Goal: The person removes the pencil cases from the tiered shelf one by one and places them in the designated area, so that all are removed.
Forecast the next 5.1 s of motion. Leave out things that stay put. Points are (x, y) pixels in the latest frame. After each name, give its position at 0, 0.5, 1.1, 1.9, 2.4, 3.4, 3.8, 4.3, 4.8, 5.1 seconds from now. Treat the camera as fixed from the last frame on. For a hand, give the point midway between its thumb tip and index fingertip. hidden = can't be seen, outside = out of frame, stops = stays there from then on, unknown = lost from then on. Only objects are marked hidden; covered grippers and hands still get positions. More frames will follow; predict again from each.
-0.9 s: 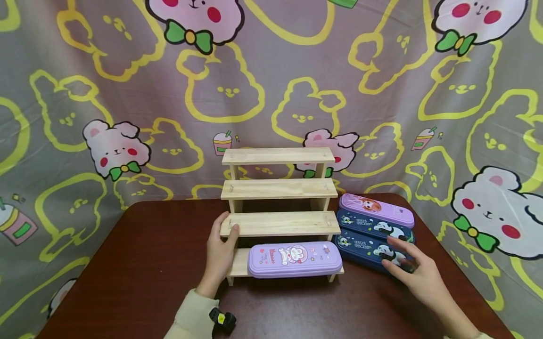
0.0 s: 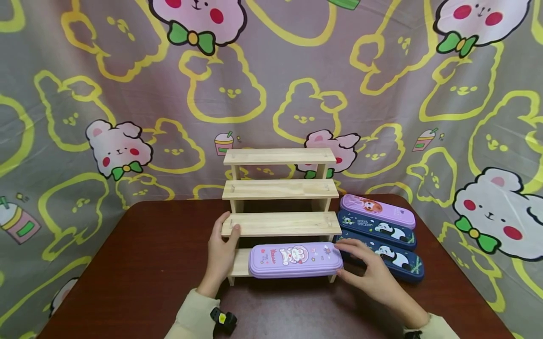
lavender pencil case with rabbit print: (296, 259) (296, 259) (296, 259) (299, 260) (312, 264) (350, 271) (371, 274) (393, 283) (393, 287) (390, 287)
right hand: (334, 260) (318, 261) (299, 265) (299, 269) (313, 273) (352, 279) (373, 284) (395, 292) (398, 297) (393, 297)

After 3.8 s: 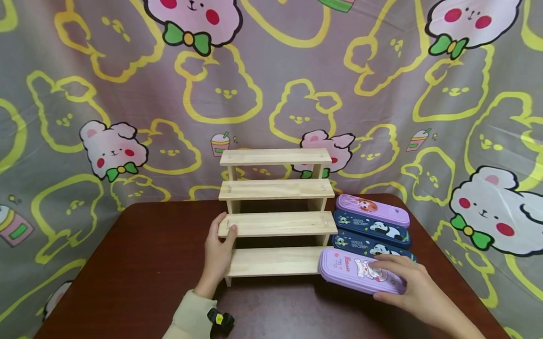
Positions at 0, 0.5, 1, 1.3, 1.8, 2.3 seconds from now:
lavender pencil case with rabbit print: (367, 273) (389, 281) (389, 285) (386, 285) stops
right hand: (370, 282) (392, 290) (394, 295) (390, 295) (388, 296) (386, 280)

